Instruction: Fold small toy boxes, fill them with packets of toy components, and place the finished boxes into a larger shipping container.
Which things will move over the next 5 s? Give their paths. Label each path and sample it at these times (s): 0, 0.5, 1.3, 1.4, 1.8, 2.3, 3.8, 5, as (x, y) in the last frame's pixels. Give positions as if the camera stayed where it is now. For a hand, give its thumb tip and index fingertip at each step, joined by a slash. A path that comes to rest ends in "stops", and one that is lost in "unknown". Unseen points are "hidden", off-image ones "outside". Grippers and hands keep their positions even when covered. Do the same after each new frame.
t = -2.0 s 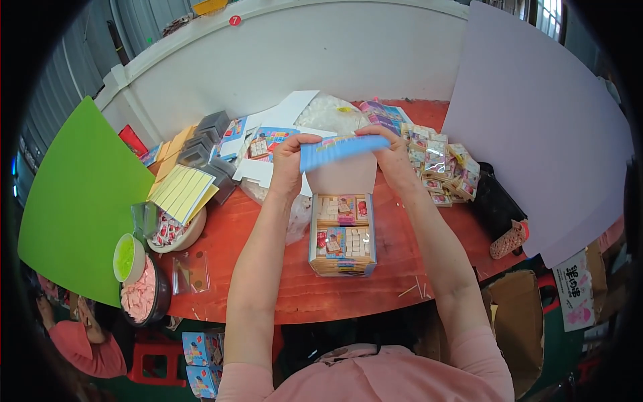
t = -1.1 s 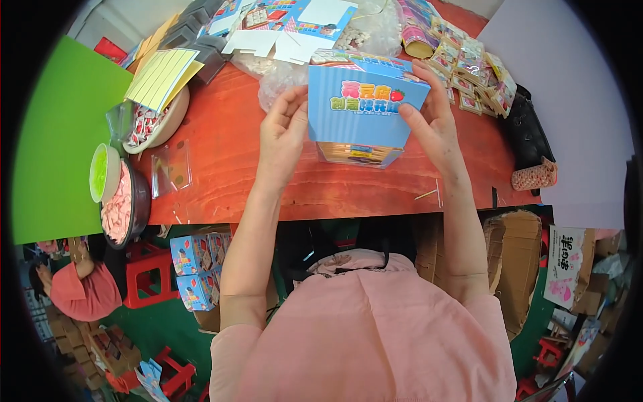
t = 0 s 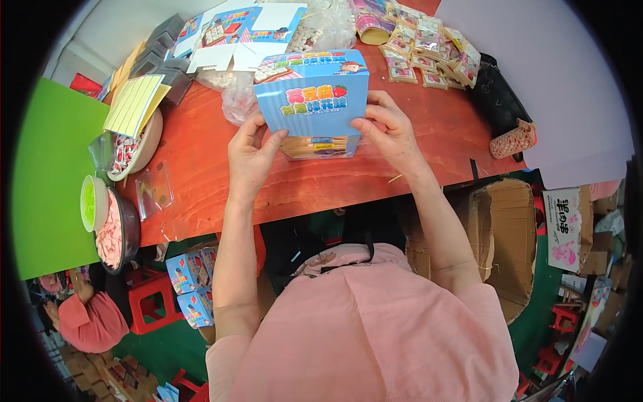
left hand: (285, 135)/(279, 115) (287, 137)/(281, 123) (288, 142)/(283, 127) (283, 147)/(282, 127) (284, 138)/(277, 133) (260, 129)/(266, 122) (291, 136)/(287, 124) (295, 119)/(292, 123)
right hand: (353, 125)/(351, 116) (352, 136)/(352, 126) (363, 133)/(359, 121) (364, 134)/(360, 124) (363, 138)/(360, 126) (346, 138)/(355, 129) (360, 130)/(352, 115) (351, 116)/(362, 127)

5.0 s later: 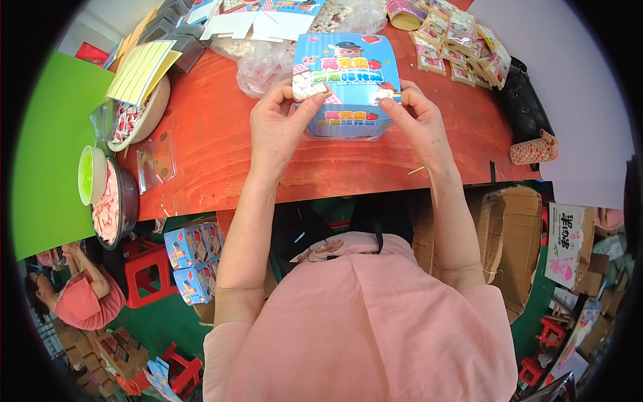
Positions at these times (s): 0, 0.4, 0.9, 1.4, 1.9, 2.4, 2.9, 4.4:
left hand: (319, 95)/(315, 99) (321, 98)/(310, 95) (332, 127)/(303, 90) (349, 132)/(293, 91) (347, 137)/(292, 95) (353, 157)/(348, 152) (365, 161)/(363, 149) (369, 173)/(367, 147)
right hand: (380, 100)/(389, 112) (379, 102)/(385, 108) (380, 107)/(383, 111) (380, 106)/(384, 110) (383, 103)/(384, 110) (382, 105)/(383, 108) (379, 104)/(381, 107) (371, 118)/(387, 94)

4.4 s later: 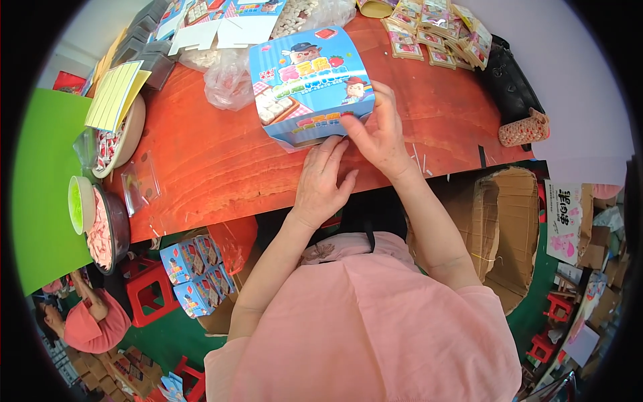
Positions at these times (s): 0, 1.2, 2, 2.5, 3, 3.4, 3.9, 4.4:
filled blue toy box: (311, 87) (313, 79) (310, 81) (308, 86) (310, 77) (311, 87) (317, 90) (335, 120)
left hand: (353, 172)/(348, 145) (291, 131)/(290, 107) (288, 135)/(297, 112) (296, 148)/(296, 133) (278, 97)/(277, 75) (291, 100)/(281, 70) (285, 95)/(257, 85) (314, 144)/(282, 141)
right hand: (347, 115)/(361, 89) (362, 116)/(359, 101) (365, 113)/(349, 100) (345, 145)/(352, 122) (323, 97)/(323, 82) (333, 86)/(334, 63) (358, 73)/(340, 52) (382, 78)/(364, 91)

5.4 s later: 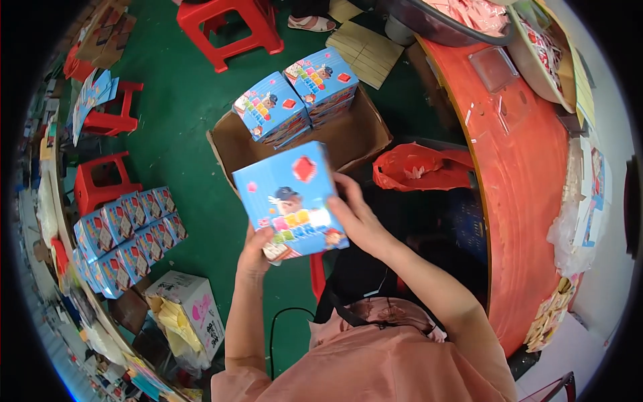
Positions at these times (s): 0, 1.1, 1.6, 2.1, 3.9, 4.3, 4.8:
filled blue toy box: (290, 203) (335, 138) (337, 140) (338, 143) (348, 136) (318, 132) (394, 145)
left hand: (270, 229)/(267, 203) (339, 167)/(307, 146) (337, 155)/(314, 151) (343, 162)/(316, 153) (351, 144)/(333, 144) (306, 154)/(291, 142) (405, 220)/(416, 211)
right hand: (330, 201)/(334, 173) (365, 136)/(366, 141) (359, 142)/(367, 131) (359, 146)/(367, 137) (373, 151)/(369, 143) (406, 232)/(398, 217) (452, 309)/(451, 300)

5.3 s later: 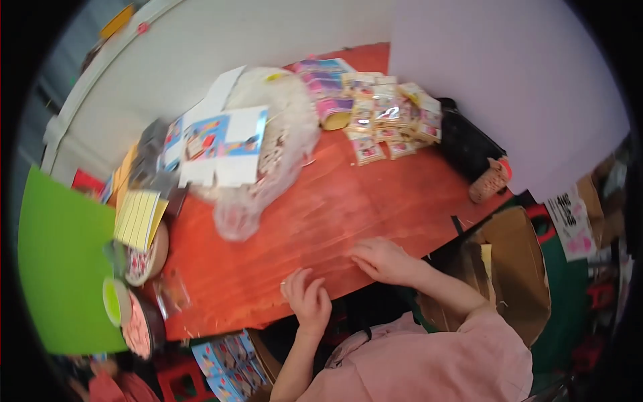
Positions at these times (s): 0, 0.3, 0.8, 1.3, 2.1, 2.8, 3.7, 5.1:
blue and white box blank: (221, 141) (221, 141) (225, 141) (229, 145) (245, 269) (234, 361) (337, 323) (386, 329)
left hand: (319, 286)/(320, 280) (256, 191)/(238, 177) (249, 172)/(228, 163) (235, 190)/(230, 186) (225, 306)/(197, 295) (228, 392)/(186, 388) (284, 350)/(290, 339) (349, 317)/(354, 306)
right hand: (358, 262)/(351, 254) (359, 178)/(355, 174) (290, 211)/(286, 209) (261, 149)/(258, 150) (308, 293)/(309, 249) (258, 349)/(239, 340) (346, 279)/(365, 266) (406, 305)/(382, 295)

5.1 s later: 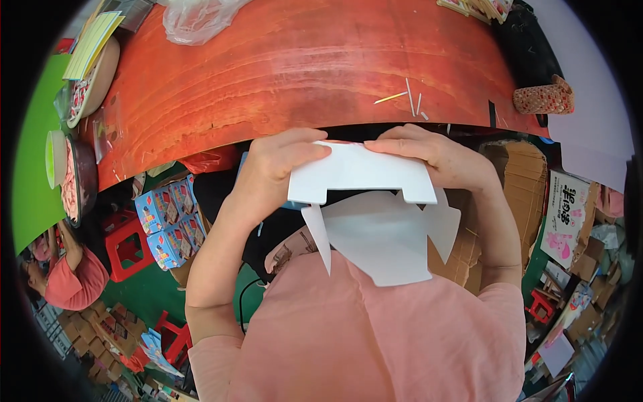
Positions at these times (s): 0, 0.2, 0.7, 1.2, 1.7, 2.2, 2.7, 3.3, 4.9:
blue and white box blank: (367, 201) (368, 209) (360, 208) (361, 210) (362, 203) (356, 196) (363, 205) (360, 205) (343, 193)
left hand: (314, 167)/(326, 150) (314, 180)/(324, 161) (303, 166)/(307, 146) (318, 158)/(320, 154) (324, 149)/(324, 143) (313, 148)/(311, 138) (345, 192)/(368, 157) (348, 181)/(365, 144) (321, 186)/(308, 163)
right hand: (399, 177)/(370, 149) (434, 168)/(400, 145) (347, 174)/(344, 154) (357, 170)/(346, 154) (367, 151)/(361, 142) (391, 201)/(397, 181) (380, 197)/(382, 162) (389, 169)/(380, 131) (368, 194)/(354, 158)

